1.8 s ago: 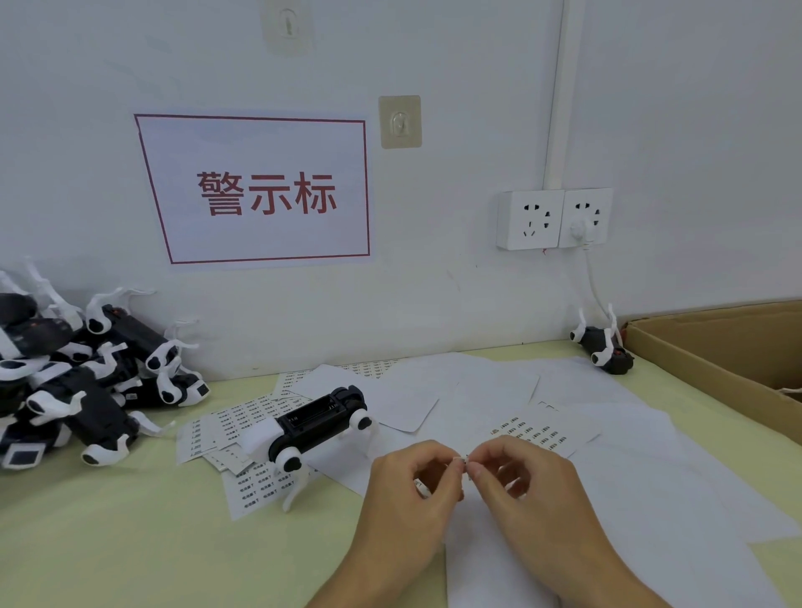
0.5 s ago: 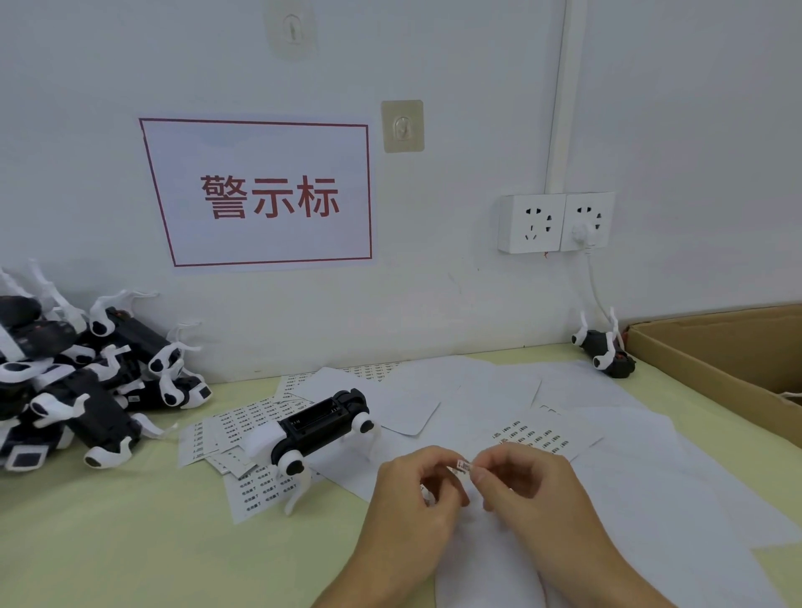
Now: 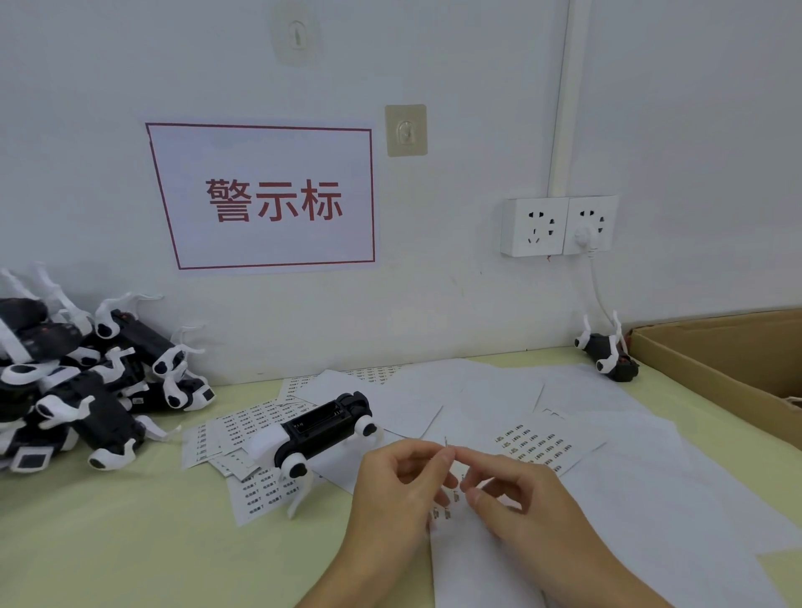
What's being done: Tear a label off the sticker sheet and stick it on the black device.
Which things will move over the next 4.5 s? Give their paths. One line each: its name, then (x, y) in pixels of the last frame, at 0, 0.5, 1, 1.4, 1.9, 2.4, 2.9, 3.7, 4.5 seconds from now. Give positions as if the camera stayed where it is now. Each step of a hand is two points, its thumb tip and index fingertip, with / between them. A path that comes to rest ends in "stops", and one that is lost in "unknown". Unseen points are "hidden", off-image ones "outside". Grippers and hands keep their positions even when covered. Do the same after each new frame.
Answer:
black device with white legs: (318, 431) (318, 431) (318, 431) (318, 431) (328, 424) (366, 419) (443, 480) (431, 481) (425, 478)
small white label: (446, 445) (444, 445) (467, 468) (483, 463) (480, 463) (490, 448) (510, 434) (456, 444) (448, 449)
left hand: (448, 451)/(457, 458) (438, 450)/(449, 456) (457, 466)/(465, 478) (432, 439)/(452, 467) (364, 433)/(329, 387) (402, 414)/(369, 366) (479, 470)/(452, 404) (467, 480)/(458, 415) (461, 472)/(452, 406)
right hand: (465, 491)/(437, 454) (465, 502)/(435, 454) (472, 475)/(467, 478) (488, 465)/(485, 478) (485, 462)/(481, 473) (495, 454)/(493, 457) (517, 437)/(511, 445) (457, 433)/(458, 448) (444, 435)/(446, 453)

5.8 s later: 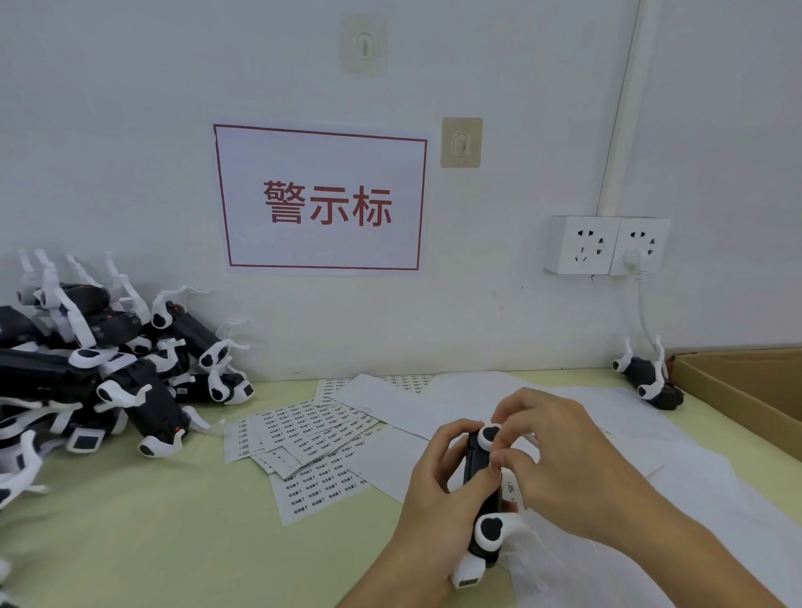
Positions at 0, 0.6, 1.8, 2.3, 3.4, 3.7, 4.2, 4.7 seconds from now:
black device with white legs: (481, 495) (483, 493) (480, 495) (478, 494) (475, 496) (479, 490) (511, 493) (507, 442)
small white label: (493, 461) (494, 463) hidden (488, 462) (490, 458) (490, 457) (536, 473) (534, 444)
left hand: (499, 473)/(493, 431) (497, 471)/(492, 429) (499, 476)/(493, 431) (492, 467)/(493, 434) (482, 466)/(486, 434) (490, 479)/(474, 441) (524, 469)/(523, 459) (483, 435)/(465, 414)
right hand: (493, 448)/(493, 469) (495, 451)/(490, 467) (540, 491)/(487, 457) (532, 502)/(490, 452) (530, 499)/(478, 464) (527, 475)/(522, 440) (535, 444)/(530, 438) (552, 432)/(550, 425)

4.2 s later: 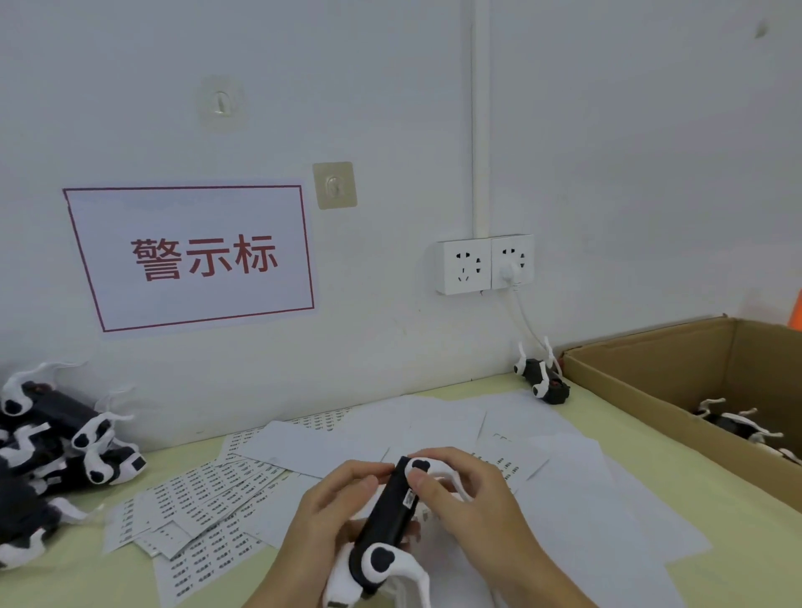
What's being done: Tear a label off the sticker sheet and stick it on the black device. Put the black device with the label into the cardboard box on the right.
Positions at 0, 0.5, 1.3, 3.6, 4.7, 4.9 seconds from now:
black device with white legs: (386, 524) (386, 471) (487, 426) hidden hidden hidden
small white label: (409, 499) (411, 469) (501, 425) hidden hidden hidden
left hand: (396, 497)/(399, 486) (360, 470)/(351, 450) (350, 474)/(367, 467) (581, 462)/(583, 449) unknown
right hand: (407, 469)/(401, 465) (426, 454)/(423, 447) (515, 418)/(497, 426) (631, 362)/(607, 346) unknown

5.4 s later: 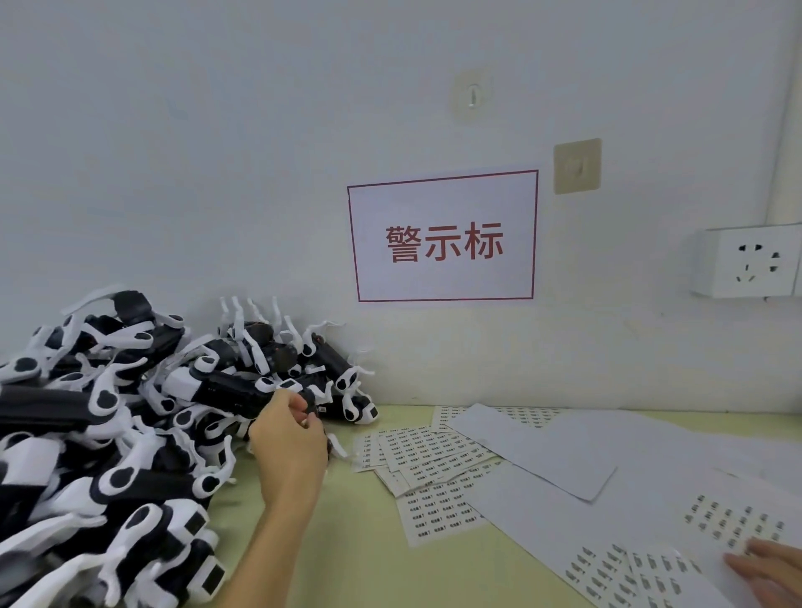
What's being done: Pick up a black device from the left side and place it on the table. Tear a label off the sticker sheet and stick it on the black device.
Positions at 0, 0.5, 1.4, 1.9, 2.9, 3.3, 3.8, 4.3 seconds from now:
black device with white legs: hidden hidden (408, 440) (410, 443) (478, 458) (468, 463) stops
white sticker sheet: (682, 592) (682, 592) (682, 592) (682, 592) (682, 592) (682, 592) outside outside

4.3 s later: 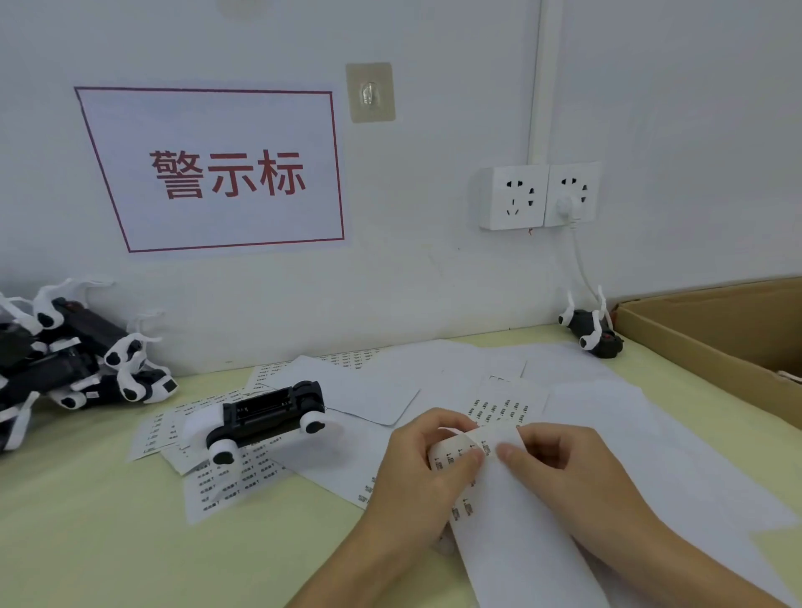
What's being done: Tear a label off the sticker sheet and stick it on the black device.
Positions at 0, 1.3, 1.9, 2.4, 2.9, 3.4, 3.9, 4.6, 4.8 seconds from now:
white sticker sheet: (514, 529) (510, 540) (504, 542) (503, 540) (503, 537) (505, 534) (503, 531) (495, 534) (495, 534)
small white label: (485, 448) hidden hidden hidden hidden (471, 437) (470, 431) (468, 422) (481, 430)
left hand: (487, 450)/(482, 432) (485, 448)/(491, 447) (487, 449)/(496, 453) (478, 449)/(487, 458) (477, 442)/(487, 455) (461, 427)/(473, 443) (449, 422)/(467, 443) (456, 417)/(482, 430) (465, 427)/(485, 423)
right hand: (495, 442)/(494, 468) (498, 455)/(505, 484) (495, 454)/(496, 486) (492, 455)/(508, 491) (493, 453)/(506, 487) (494, 453)/(493, 417) (502, 450)/(502, 413) (471, 481)/(451, 417) (496, 460)/(477, 441)

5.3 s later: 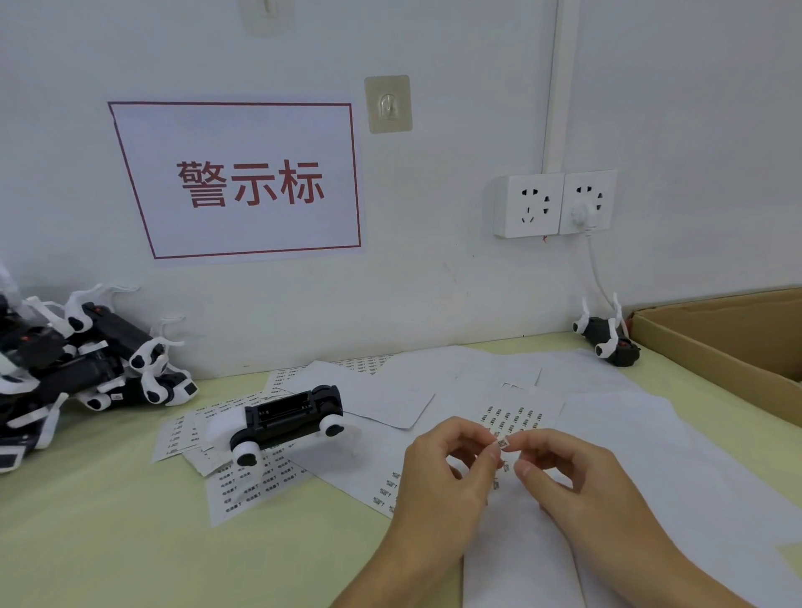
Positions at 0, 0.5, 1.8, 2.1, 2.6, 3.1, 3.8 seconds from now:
small white label: (503, 443) (497, 446) (488, 436) (487, 440) (513, 466) (510, 463) (509, 458)
left hand: (497, 443)/(504, 449) (492, 445)/(500, 455) (481, 441)/(496, 448) (484, 442)/(492, 454) (510, 468)/(520, 480) (495, 455)/(507, 458) (497, 456)/(508, 468)
right hand: (512, 464)/(496, 448) (518, 458)/(508, 451) (508, 472)/(489, 435) (512, 464)/(493, 451) (516, 478)/(512, 480) (517, 460)/(513, 471) (509, 469)/(510, 468)

